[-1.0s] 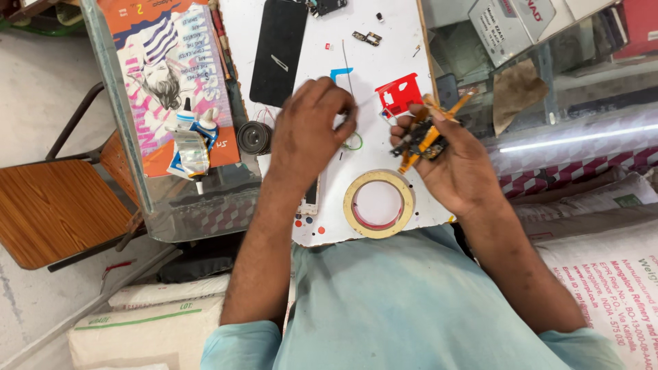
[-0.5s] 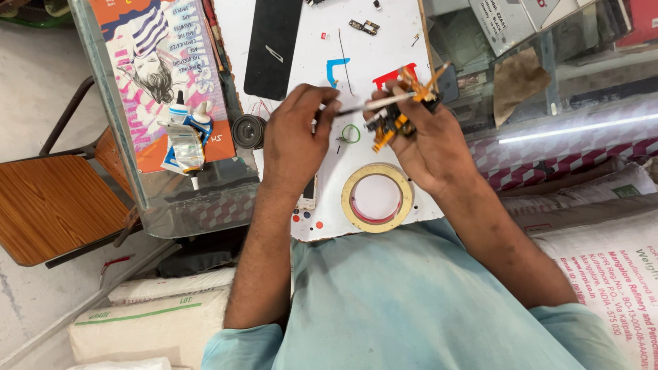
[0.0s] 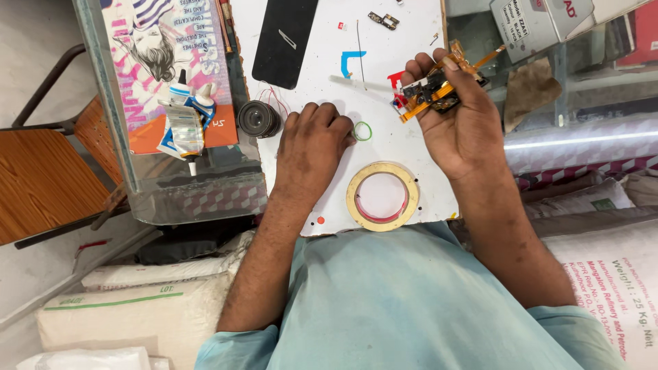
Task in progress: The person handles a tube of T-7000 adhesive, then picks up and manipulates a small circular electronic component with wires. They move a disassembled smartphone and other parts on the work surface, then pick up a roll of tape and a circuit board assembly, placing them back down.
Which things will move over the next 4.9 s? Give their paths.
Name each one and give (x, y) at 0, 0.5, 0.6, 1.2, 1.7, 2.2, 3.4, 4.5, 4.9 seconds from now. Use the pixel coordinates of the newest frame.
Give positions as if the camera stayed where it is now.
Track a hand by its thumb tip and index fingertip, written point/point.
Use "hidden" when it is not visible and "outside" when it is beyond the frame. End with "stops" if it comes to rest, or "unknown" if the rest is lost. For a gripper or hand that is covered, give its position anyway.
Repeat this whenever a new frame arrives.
circuit board assembly with orange flex cables: (440, 88) (420, 149) (424, 151) (475, 143) (473, 141) (473, 142) (470, 144) (477, 146) (478, 147)
flat red plastic piece: (398, 82) (398, 82) (398, 82) (409, 84) (414, 87) (414, 88) (417, 84) stops
left hand: (349, 141)/(344, 131) (392, 157)/(379, 135) (388, 134)/(386, 118) (395, 118)/(391, 114) (388, 113)/(388, 118) (391, 109)/(391, 108) (385, 127)/(381, 131) (388, 136)/(391, 134) (395, 129)/(400, 123)
right hand: (451, 65)/(438, 58) (438, 121)/(409, 122) (440, 124)/(414, 125) (472, 128)/(463, 123) (472, 128)/(459, 123) (470, 130)/(458, 123) (466, 130)/(455, 125) (475, 132)/(464, 126) (477, 132)/(465, 126)

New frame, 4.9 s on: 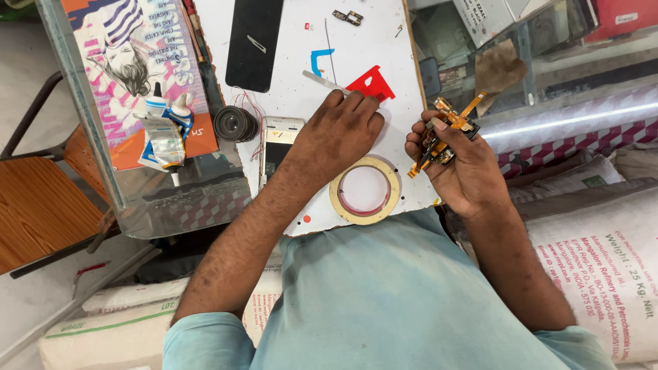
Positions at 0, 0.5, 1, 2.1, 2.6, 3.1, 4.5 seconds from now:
circuit board assembly with orange flex cables: (444, 137) (474, 132) (479, 129) (478, 131) (477, 134) (475, 137) (466, 133)
small rectangular metal frame: hidden hidden (407, 124) hidden (405, 129) (404, 121) (415, 113)
left hand: (363, 126)/(366, 120) (362, 124)/(366, 122) (407, 121)/(412, 99) (404, 122)/(404, 112) (394, 122)/(397, 120) (393, 115)/(403, 103) (437, 117)/(432, 107)
right hand: (441, 122)/(431, 117) (472, 117)/(462, 109) (476, 117)/(468, 108) (475, 119)/(465, 111) (471, 121)/(463, 113) (469, 122)/(462, 115) (477, 116)/(457, 112)

